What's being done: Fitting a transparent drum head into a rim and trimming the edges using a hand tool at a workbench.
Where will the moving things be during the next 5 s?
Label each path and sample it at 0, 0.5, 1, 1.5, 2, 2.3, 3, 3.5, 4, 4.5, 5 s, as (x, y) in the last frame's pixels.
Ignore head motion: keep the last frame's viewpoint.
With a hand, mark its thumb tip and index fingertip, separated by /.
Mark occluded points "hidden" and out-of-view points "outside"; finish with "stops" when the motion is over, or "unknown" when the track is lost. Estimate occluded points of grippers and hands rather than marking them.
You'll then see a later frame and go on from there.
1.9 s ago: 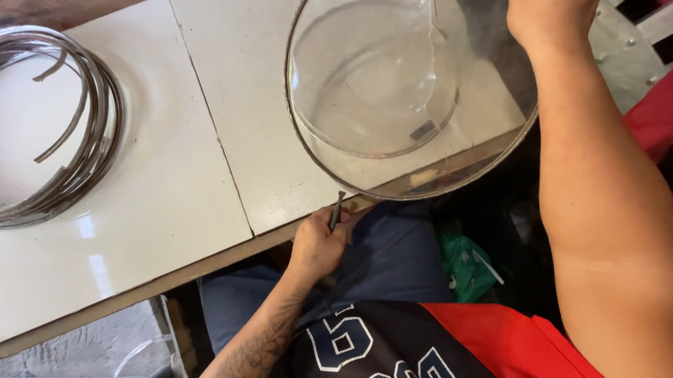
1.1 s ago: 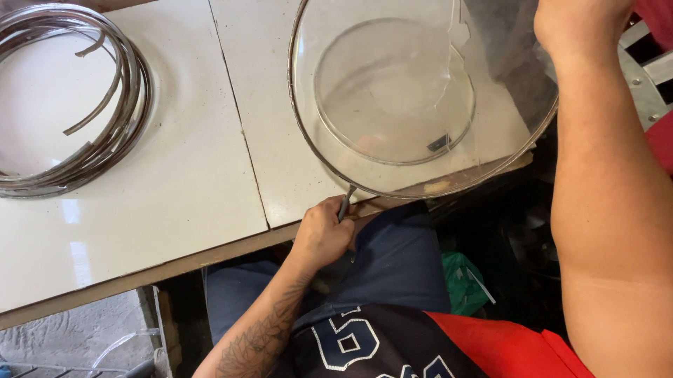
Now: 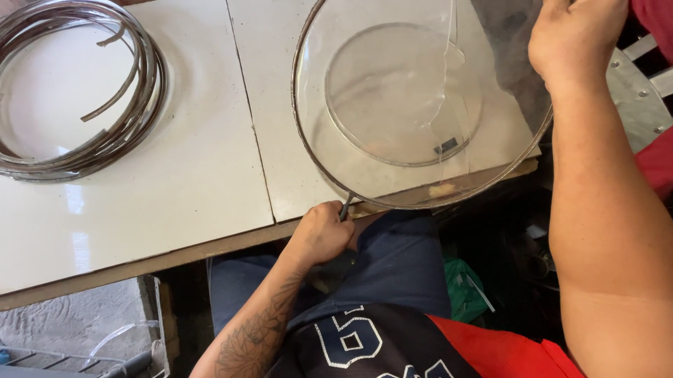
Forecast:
cracked transparent drum head with metal rim: (425, 82) (424, 79) (423, 79) (440, 74) (447, 61) (448, 61) (442, 84) (438, 81) (441, 82) (439, 90) (442, 92)
left hand: (343, 225)/(335, 231) (348, 216)/(334, 229) (345, 216)/(336, 228) (352, 228)/(350, 229) (352, 228)/(350, 230) (348, 227)/(347, 230) (346, 238)/(350, 242) (346, 235)/(341, 242) (344, 233)/(342, 242) (342, 239)/(349, 245) (350, 238)/(357, 241)
right hand: outside/(580, 12) outside/(592, 10) (580, 2)/(591, 13) (607, 5)/(610, 18) (632, 15)/(625, 34) (629, 11)/(616, 35) outside/(590, 49) outside/(589, 50) outside/(599, 51) (595, 7)/(594, 15) outside/(602, 10)

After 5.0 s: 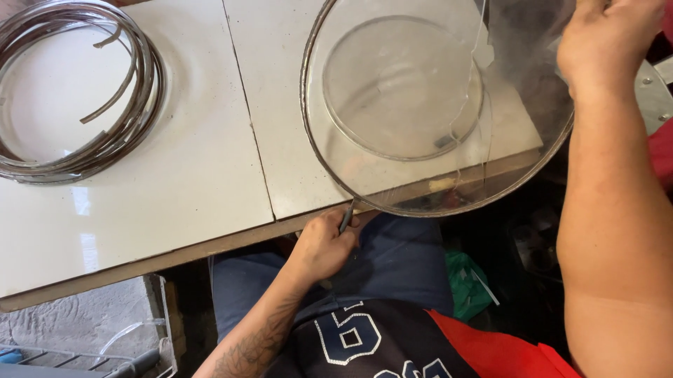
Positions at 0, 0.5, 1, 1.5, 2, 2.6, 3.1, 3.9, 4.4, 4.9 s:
cracked transparent drum head with metal rim: (440, 84) (392, 145) (385, 147) (385, 123) (386, 120) (379, 108) (391, 88) (384, 87) stops
dark metal pincers: (345, 220) (329, 233) (331, 230) (329, 206) (332, 199) (319, 187) (307, 156) (312, 167) (316, 170) (318, 171)
left hand: (349, 233)/(356, 236) (335, 243)/(344, 249) (340, 235)/(339, 248) (341, 217)/(339, 225) (340, 215)/(344, 211) (326, 206)/(336, 204) (315, 177)/(321, 165) (321, 180)/(328, 174) (327, 182)/(330, 180) (330, 183)/(332, 180)
right hand: outside (459, 79)/(473, 77) (473, 172)/(477, 185) (471, 134)/(452, 141) (447, 146)/(445, 155) (412, 145)/(413, 145) (417, 131)/(411, 128) (410, 135)/(405, 131) stops

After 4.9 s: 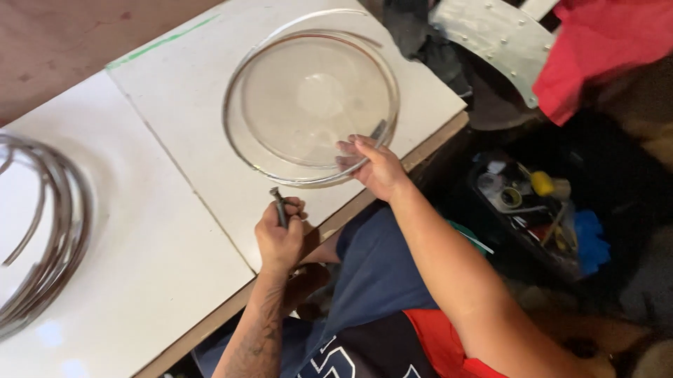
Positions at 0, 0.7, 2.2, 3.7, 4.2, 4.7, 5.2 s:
cracked transparent drum head with metal rim: (308, 109) (311, 108) (368, 54) (328, 83) (339, 92) (353, 92) (345, 90)
dark metal pincers: (281, 209) (274, 205) (330, 235) (317, 239) stops
left hand: (296, 216)/(297, 212) (293, 212)/(295, 213) (336, 258)/(341, 235) (321, 253)/(326, 259) (331, 250)/(332, 258) (332, 258)/(334, 258) (327, 251)/(328, 260)
right hand: (355, 142)/(350, 138) (352, 152)/(351, 142) (424, 140)/(442, 161) (398, 153)/(405, 173) (406, 139)/(404, 163) (413, 139)/(413, 164) (409, 149)/(413, 168)

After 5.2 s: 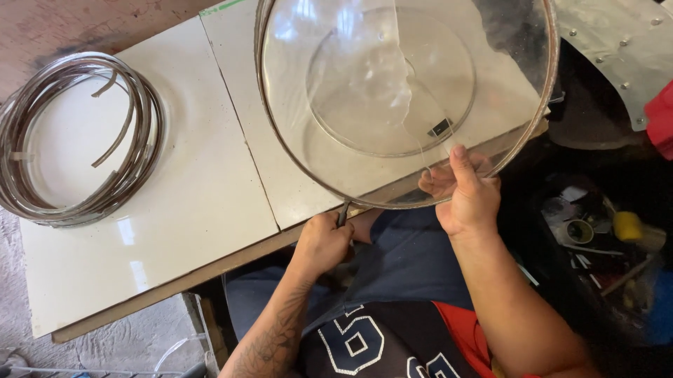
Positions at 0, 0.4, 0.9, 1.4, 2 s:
right hand: (459, 146)/(458, 167) (467, 139)/(458, 160) (476, 132)/(461, 157) stops

